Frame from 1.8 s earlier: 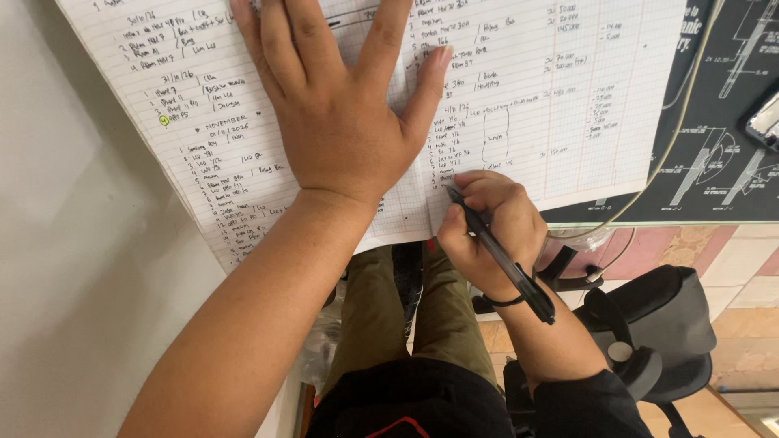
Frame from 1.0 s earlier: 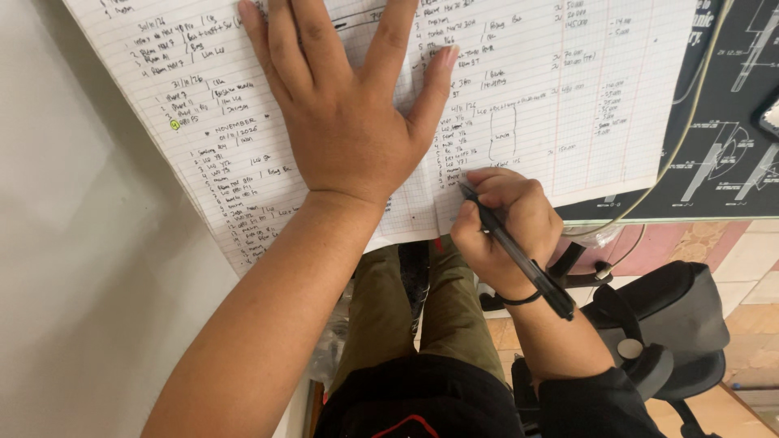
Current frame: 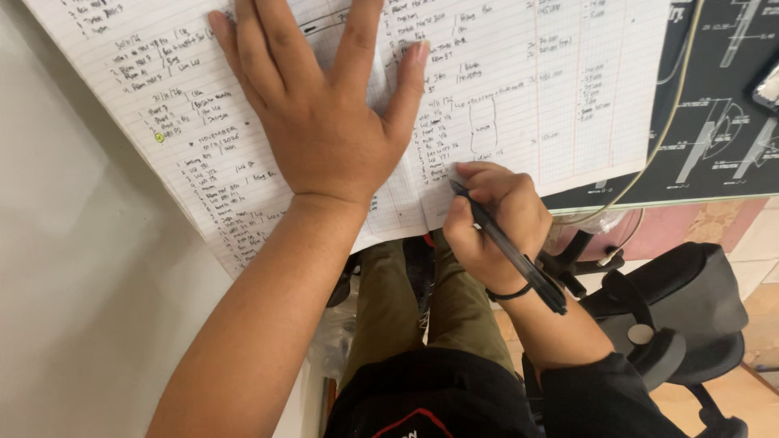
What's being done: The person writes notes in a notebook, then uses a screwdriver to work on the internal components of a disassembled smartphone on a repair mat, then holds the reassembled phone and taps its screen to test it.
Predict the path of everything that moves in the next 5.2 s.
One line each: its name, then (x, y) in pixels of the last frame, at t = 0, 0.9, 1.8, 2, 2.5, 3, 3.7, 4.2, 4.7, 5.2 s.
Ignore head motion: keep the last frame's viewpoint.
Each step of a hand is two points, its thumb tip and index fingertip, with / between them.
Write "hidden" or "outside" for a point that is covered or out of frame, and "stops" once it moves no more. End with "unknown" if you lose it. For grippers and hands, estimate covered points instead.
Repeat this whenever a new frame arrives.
black pen: (509, 247) (548, 229) (553, 223) (552, 223) (548, 223) stops
right hand: (456, 190)/(482, 188) (488, 178)/(516, 176) stops

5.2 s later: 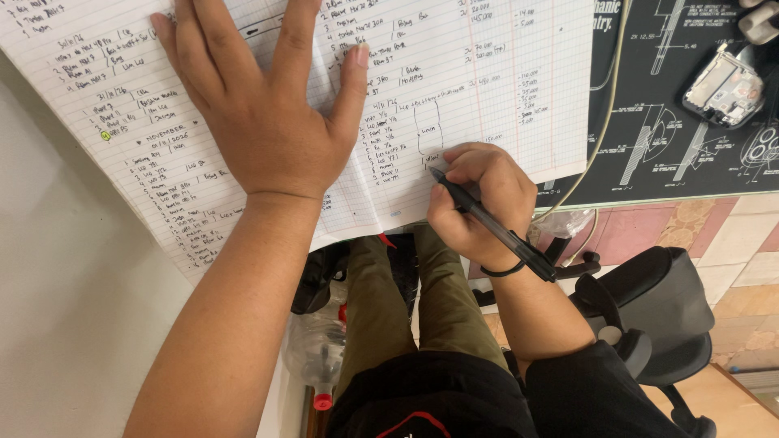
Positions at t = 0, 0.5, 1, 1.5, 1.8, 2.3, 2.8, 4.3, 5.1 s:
black pen: (493, 224) (495, 223) (494, 224) (500, 226) (498, 225) (496, 226) (546, 219) (545, 213) (539, 216)
right hand: (441, 183)/(463, 176) (440, 182)/(462, 175) (443, 179)/(463, 173) (449, 177)/(471, 172) (447, 177)/(469, 173) (447, 176)/(469, 174) (495, 163)/(518, 161) stops

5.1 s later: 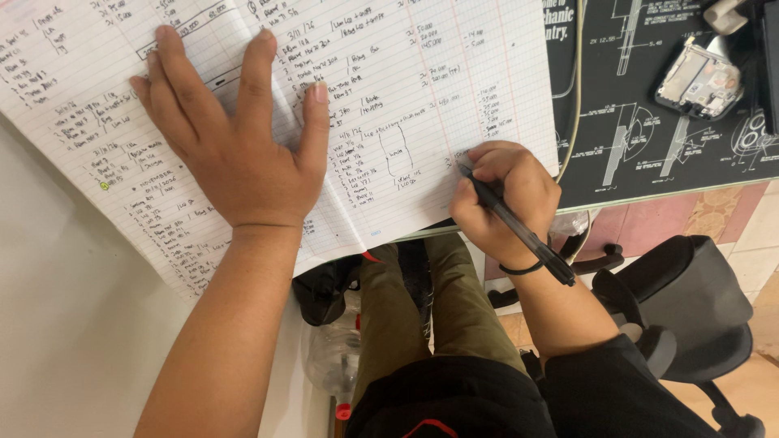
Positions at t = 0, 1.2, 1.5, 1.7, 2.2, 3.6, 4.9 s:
black pen: (516, 225) (521, 225) (519, 224) (521, 222) (535, 219) (527, 220) (486, 110)
left hand: (312, 89)/(266, 43) (313, 89)/(265, 43) (312, 87)/(264, 42) (312, 87)/(264, 42) (312, 88)/(265, 41) (312, 89)/(264, 43) (621, 299)/(586, 281)
right hand: (467, 174)/(487, 172) (476, 171)/(496, 170) (476, 170)/(496, 170) (477, 171)/(496, 171) (482, 170)/(505, 168) (485, 163)/(508, 162) (707, 325)/(704, 318)

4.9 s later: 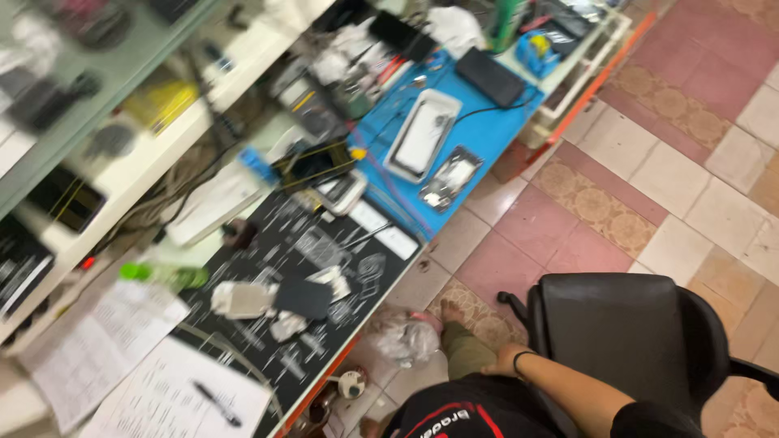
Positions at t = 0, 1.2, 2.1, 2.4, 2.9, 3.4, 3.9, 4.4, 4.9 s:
left hand: (411, 403)/(401, 405) (568, 232)/(551, 242) (528, 286)/(524, 299) (483, 290)/(480, 292) (517, 232)/(485, 232) (477, 226)/(446, 230) (458, 208)/(443, 207) (464, 212)/(442, 219) (461, 220)/(424, 235)
right hand: (476, 375)/(498, 363) (637, 195)/(636, 209) (618, 240)/(621, 243) (618, 152)/(616, 143) (525, 111)/(528, 77) (519, 107)/(516, 64) (520, 108)/(520, 83) (517, 108)/(522, 79) (505, 104)/(509, 67)

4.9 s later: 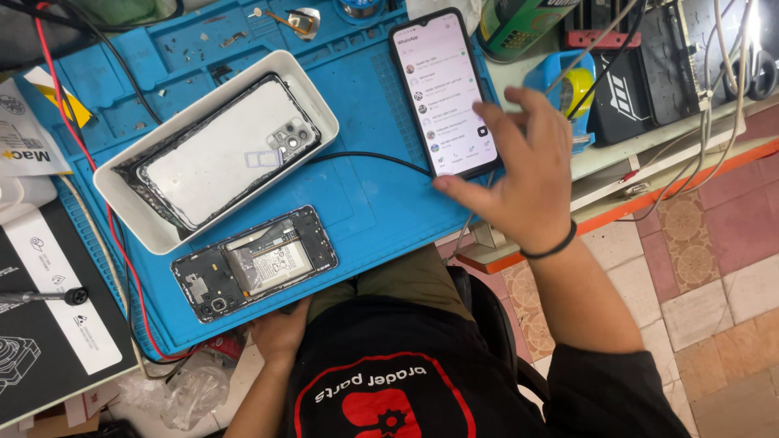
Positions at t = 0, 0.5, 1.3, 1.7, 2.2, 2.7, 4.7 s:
black smartphone with working screen: (446, 97) (446, 97) (441, 99) (437, 104) (295, 253) (275, 276) outside
left hand: (314, 283)/(255, 272) (312, 285)/(269, 272) (310, 283)/(274, 275) (315, 287)/(270, 270) (232, 296)/(307, 244) (265, 307)/(313, 257) outside
right hand: (435, 181)/(485, 111) (412, 141)/(463, 51) (424, 172)/(486, 52) (428, 178)/(523, 74) (304, 373)/(348, 267) (281, 357)/(286, 245) (328, 141)/(328, 129)

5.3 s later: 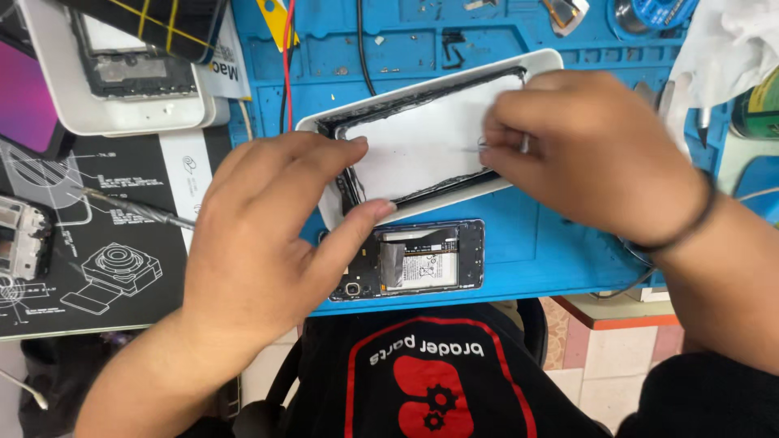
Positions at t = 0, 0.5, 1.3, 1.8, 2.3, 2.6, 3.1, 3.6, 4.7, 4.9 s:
small SIM card tray: (491, 145) (537, 218) stops
metal precision screwdriver: (144, 211) (144, 211) (144, 211) (144, 211) (143, 212) (162, 217) (514, 170) (448, 182) (585, 276) (599, 274)
left hand: (380, 209)/(357, 145) (351, 258)/(323, 193) (134, 409)/(150, 353) (224, 431)/(192, 366) (232, 321)/(188, 306) (221, 308)/(186, 295) (351, 265)/(327, 188) (356, 248)/(357, 157) (511, 286)/(500, 275) (531, 282)/(516, 270)
right hand: (500, 167)/(512, 154) (637, 202)/(646, 187) (727, 92)/(748, 77) (621, 20)/outside (192, 255)/(176, 229) (191, 245)/(176, 224) (517, 170)/(519, 150) (472, 179)/(473, 164) (601, 288)/(604, 280) (605, 284)/(616, 277)

